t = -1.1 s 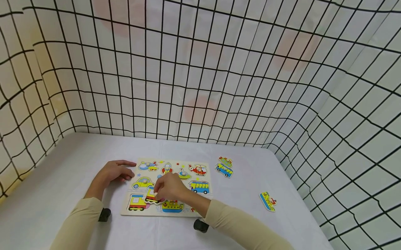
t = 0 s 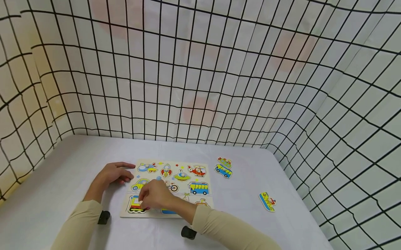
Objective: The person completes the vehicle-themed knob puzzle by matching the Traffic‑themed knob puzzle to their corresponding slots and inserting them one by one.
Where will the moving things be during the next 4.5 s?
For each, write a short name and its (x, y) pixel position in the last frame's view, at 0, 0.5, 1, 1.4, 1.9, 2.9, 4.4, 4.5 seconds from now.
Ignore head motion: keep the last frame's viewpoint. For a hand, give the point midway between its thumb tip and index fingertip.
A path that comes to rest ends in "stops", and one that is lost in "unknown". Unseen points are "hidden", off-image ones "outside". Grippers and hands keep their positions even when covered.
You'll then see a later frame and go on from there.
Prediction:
right hand: (143, 204) (140, 205) (141, 205) (158, 189) (187, 170) (226, 166) (226, 169) (225, 169)

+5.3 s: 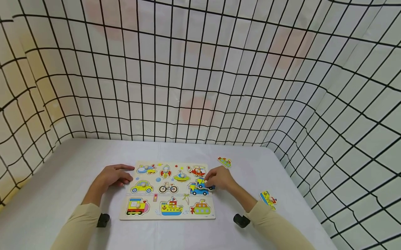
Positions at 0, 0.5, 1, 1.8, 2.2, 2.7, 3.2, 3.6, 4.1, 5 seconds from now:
right hand: (208, 182) (203, 186) (202, 187) (201, 187) (201, 188) (201, 188) (201, 185) (209, 180) (238, 172) (270, 188)

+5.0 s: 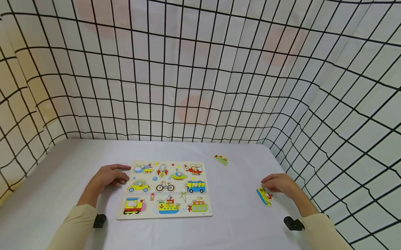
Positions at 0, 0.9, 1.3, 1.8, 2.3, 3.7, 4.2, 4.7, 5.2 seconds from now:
yellow and blue ship puzzle piece: (264, 197) (264, 196) (263, 195) (263, 195) (262, 194) (216, 183) (195, 185) (180, 193) (171, 203)
right hand: (265, 184) (268, 194) (267, 193) (267, 193) (267, 191) (219, 182) (198, 183) (184, 191) (176, 201)

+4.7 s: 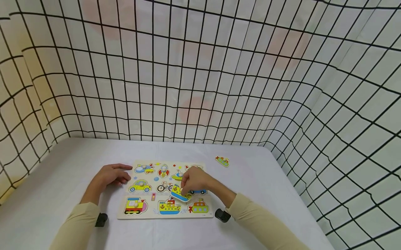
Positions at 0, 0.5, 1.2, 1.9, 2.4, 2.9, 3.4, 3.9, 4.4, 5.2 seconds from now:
yellow and blue ship puzzle piece: (182, 194) (172, 204) (170, 207) stops
right hand: (185, 191) (177, 202) (174, 204) (173, 205) (175, 201) (181, 188) (190, 177) (198, 170) (206, 166) (221, 159)

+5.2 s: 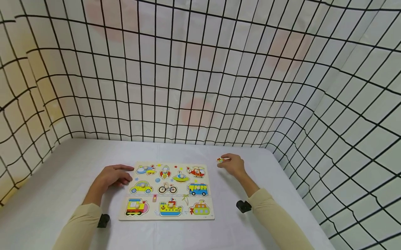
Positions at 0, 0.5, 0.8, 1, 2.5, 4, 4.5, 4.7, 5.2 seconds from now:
green submarine puzzle piece: (222, 162) (223, 162) (223, 161) (222, 161) (224, 164) (212, 169) (210, 177) (208, 182) (202, 192)
right hand: (223, 161) (227, 163) (227, 162) (227, 162) (229, 163) (214, 166) (211, 175) (210, 180) (204, 190)

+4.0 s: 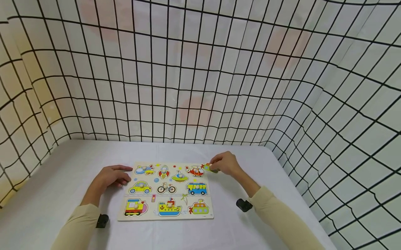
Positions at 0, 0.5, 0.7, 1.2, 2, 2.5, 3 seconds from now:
green submarine puzzle piece: (210, 168) (208, 177) (205, 182) (200, 192) (199, 209) stops
right hand: (213, 165) (210, 174) (208, 179) (203, 189) (201, 206) stops

